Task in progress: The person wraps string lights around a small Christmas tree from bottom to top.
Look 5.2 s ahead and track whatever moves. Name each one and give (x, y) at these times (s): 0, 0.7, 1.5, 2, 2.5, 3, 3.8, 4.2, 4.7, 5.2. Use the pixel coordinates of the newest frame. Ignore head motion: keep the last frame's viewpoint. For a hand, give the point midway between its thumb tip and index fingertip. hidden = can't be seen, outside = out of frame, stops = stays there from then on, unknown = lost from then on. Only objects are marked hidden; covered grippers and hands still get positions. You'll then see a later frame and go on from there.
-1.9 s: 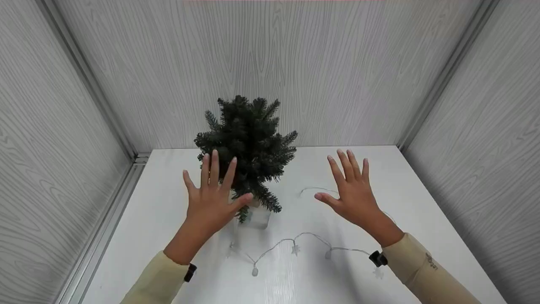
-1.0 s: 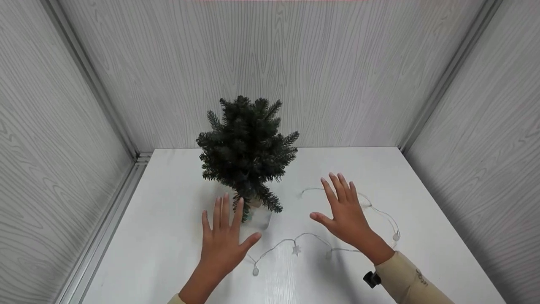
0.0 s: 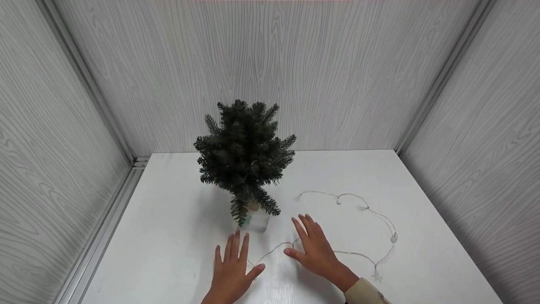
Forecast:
white string lights: (384, 258) (384, 258) (381, 251) (379, 251) (377, 253) (377, 251) (367, 242) (371, 239) (352, 247) (349, 240)
left hand: (252, 245) (251, 250) (247, 257) (244, 253) (235, 247) (230, 237) (223, 207) (223, 200) (232, 200) (236, 201)
right hand: (285, 228) (274, 238) (266, 250) (274, 249) (285, 239) (293, 229) (298, 207) (306, 199) (316, 194) (316, 178)

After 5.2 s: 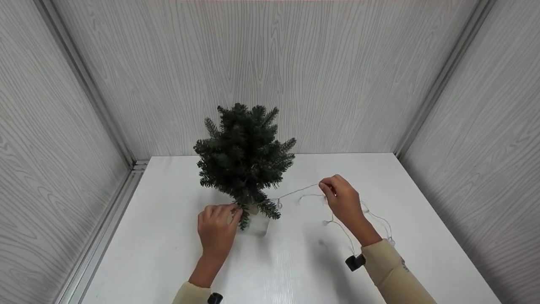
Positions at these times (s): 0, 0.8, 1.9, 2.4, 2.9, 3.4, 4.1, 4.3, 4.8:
white string lights: (351, 245) (370, 215) (372, 236) (373, 239) (375, 239) (373, 227) (361, 242) (362, 242) (363, 219)
left hand: (236, 204) (240, 203) (283, 198) (297, 190) (299, 191) (294, 184) (296, 182) (295, 181) (290, 178)
right hand: (316, 181) (307, 169) (297, 181) (300, 188) (305, 193) (318, 203) (344, 213) (347, 215) (362, 219)

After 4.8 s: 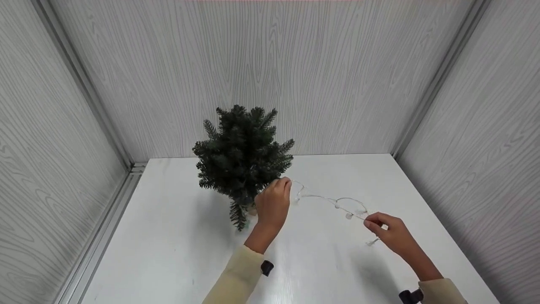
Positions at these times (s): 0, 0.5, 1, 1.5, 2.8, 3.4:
white string lights: (361, 219) (370, 203) (347, 182) (336, 178) (330, 155) (322, 144)
left hand: (288, 178) (286, 180) (300, 176) (333, 169) (322, 142) (312, 121)
right hand: (360, 219) (371, 203) (350, 179) (334, 171) (333, 176) (329, 187)

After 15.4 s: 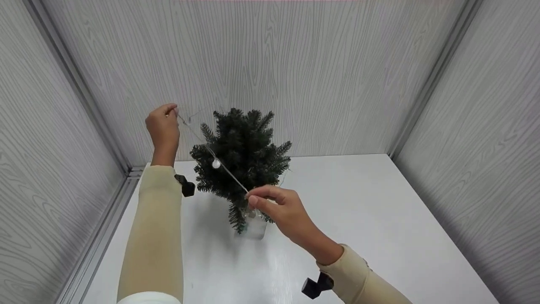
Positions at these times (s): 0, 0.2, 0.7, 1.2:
white string lights: hidden (186, 132) (181, 143) (188, 116)

